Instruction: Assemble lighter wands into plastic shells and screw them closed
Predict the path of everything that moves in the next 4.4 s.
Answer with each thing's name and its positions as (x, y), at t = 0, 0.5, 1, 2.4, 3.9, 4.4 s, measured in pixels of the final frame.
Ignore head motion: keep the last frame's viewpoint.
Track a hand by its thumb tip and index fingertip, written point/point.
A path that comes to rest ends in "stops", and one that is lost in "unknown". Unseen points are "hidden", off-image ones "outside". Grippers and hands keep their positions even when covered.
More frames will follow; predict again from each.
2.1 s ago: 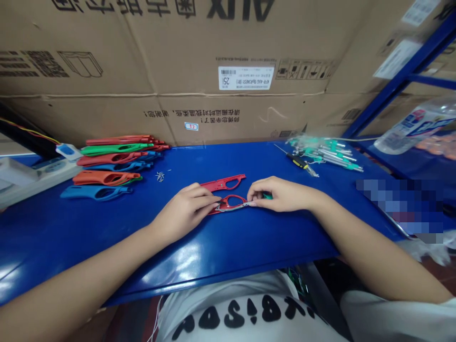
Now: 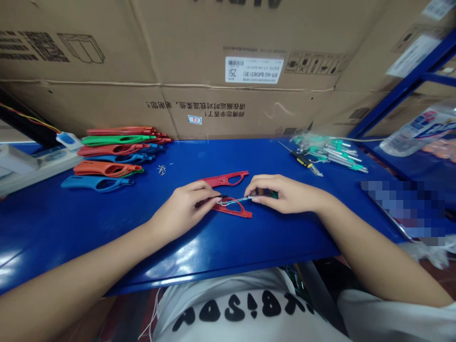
metal lighter wand with green sleeve: (271, 195) (272, 198) (272, 197) (254, 202) stops
left hand: (218, 199)/(223, 198) (218, 206)/(226, 208) (218, 206)/(225, 205) (219, 204)/(224, 203) stops
right hand: (255, 201)/(246, 200) (256, 206)/(250, 205) (254, 205)/(255, 207) (253, 204)/(262, 210) stops

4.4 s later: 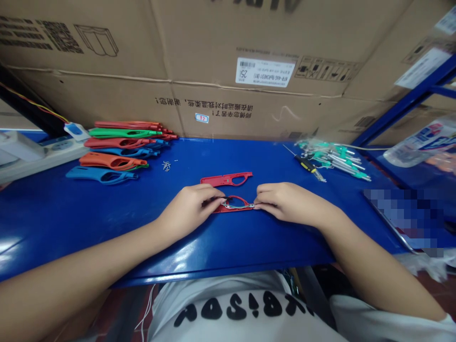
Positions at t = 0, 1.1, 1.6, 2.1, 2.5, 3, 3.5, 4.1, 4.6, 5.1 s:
left hand: (223, 200)/(227, 200) (222, 201)/(226, 202) (223, 202)/(227, 202) (223, 204)/(226, 207) (217, 217)/(221, 202) (217, 210)/(228, 200) (220, 209)/(227, 204) (217, 214)/(235, 210) (215, 218)/(232, 209) (217, 220)/(230, 210)
right hand: (257, 207)/(261, 212) (244, 211)/(239, 209) (242, 212)/(244, 207) (241, 213)/(244, 209) (240, 213)/(245, 209) (244, 218)/(247, 214) (240, 214)/(245, 213) (244, 212)/(240, 211) (245, 211)/(246, 209) (245, 209)/(244, 209)

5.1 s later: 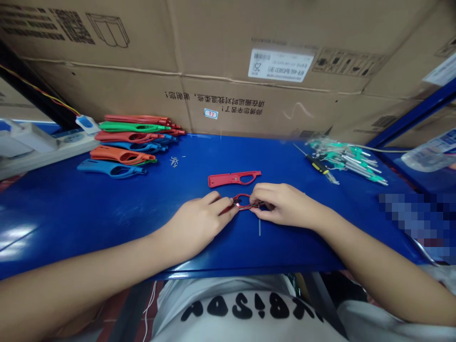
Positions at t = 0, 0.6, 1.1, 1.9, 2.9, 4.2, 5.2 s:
left hand: (225, 219)/(238, 209) (224, 219)/(236, 208) (228, 217)/(239, 207) (232, 211)/(237, 204) (227, 207)/(237, 203) stops
right hand: (254, 209)/(253, 208) (254, 211)/(253, 210) (249, 199)/(247, 201) (268, 176)/(262, 174) (351, 157)/(346, 152) (335, 162)/(333, 152) (321, 168)/(324, 167)

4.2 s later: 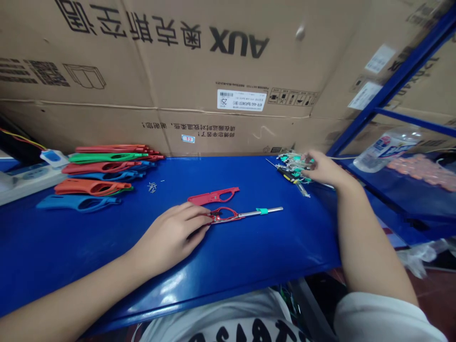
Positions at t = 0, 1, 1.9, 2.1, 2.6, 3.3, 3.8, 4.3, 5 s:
small green plastic trigger: hidden (293, 180) (261, 188) (259, 189) (225, 215) (222, 214) stops
left hand: (207, 226)/(215, 224) (207, 226)/(215, 223) (207, 227)/(217, 217) (208, 227)/(218, 215) (211, 225)/(220, 214) (213, 225)/(217, 216) (213, 225)/(217, 216) (213, 225)/(217, 217) (215, 226)/(220, 213)
right hand: (301, 173)/(298, 164) (291, 179)/(293, 178) (263, 191)/(264, 185) (261, 191)/(265, 192) (232, 216)/(233, 217) (228, 217)/(231, 219) stops

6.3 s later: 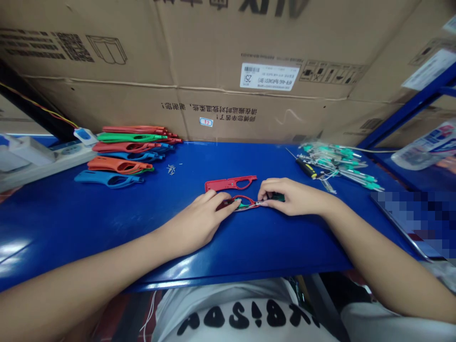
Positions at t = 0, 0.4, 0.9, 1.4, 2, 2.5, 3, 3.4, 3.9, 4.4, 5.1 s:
metal lighter wand with green sleeve: (276, 199) (278, 199) (280, 198) (301, 197) stops
short silver metal piece: hidden hidden hidden (332, 170) (328, 175) (268, 178) (239, 205) (227, 195) (227, 199) (227, 203) (232, 204)
left hand: (222, 215)/(243, 204) (221, 215)/(241, 206) (216, 217)/(244, 205) (224, 212)/(239, 200) (227, 209)/(235, 203) (226, 211)/(235, 203) (233, 213)/(243, 204) (230, 201)/(229, 201) (232, 207)/(226, 200) (232, 209)/(233, 202) (232, 210)/(234, 204)
right hand: (264, 203)/(261, 205) (262, 204)/(261, 206) (263, 203)/(262, 200) (337, 164)/(335, 167) (329, 176)/(340, 184) (271, 182)/(266, 181) (237, 213)/(241, 205) (240, 211)/(241, 210) (242, 201)/(245, 199) (246, 207)/(245, 209) (245, 205)/(241, 209)

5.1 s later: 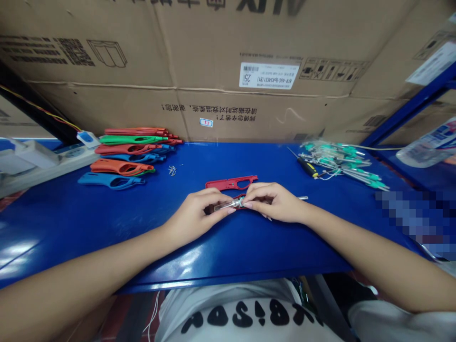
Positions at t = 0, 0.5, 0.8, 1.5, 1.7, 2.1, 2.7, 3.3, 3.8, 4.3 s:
right hand: (246, 205)/(242, 209) (245, 201)/(245, 203) stops

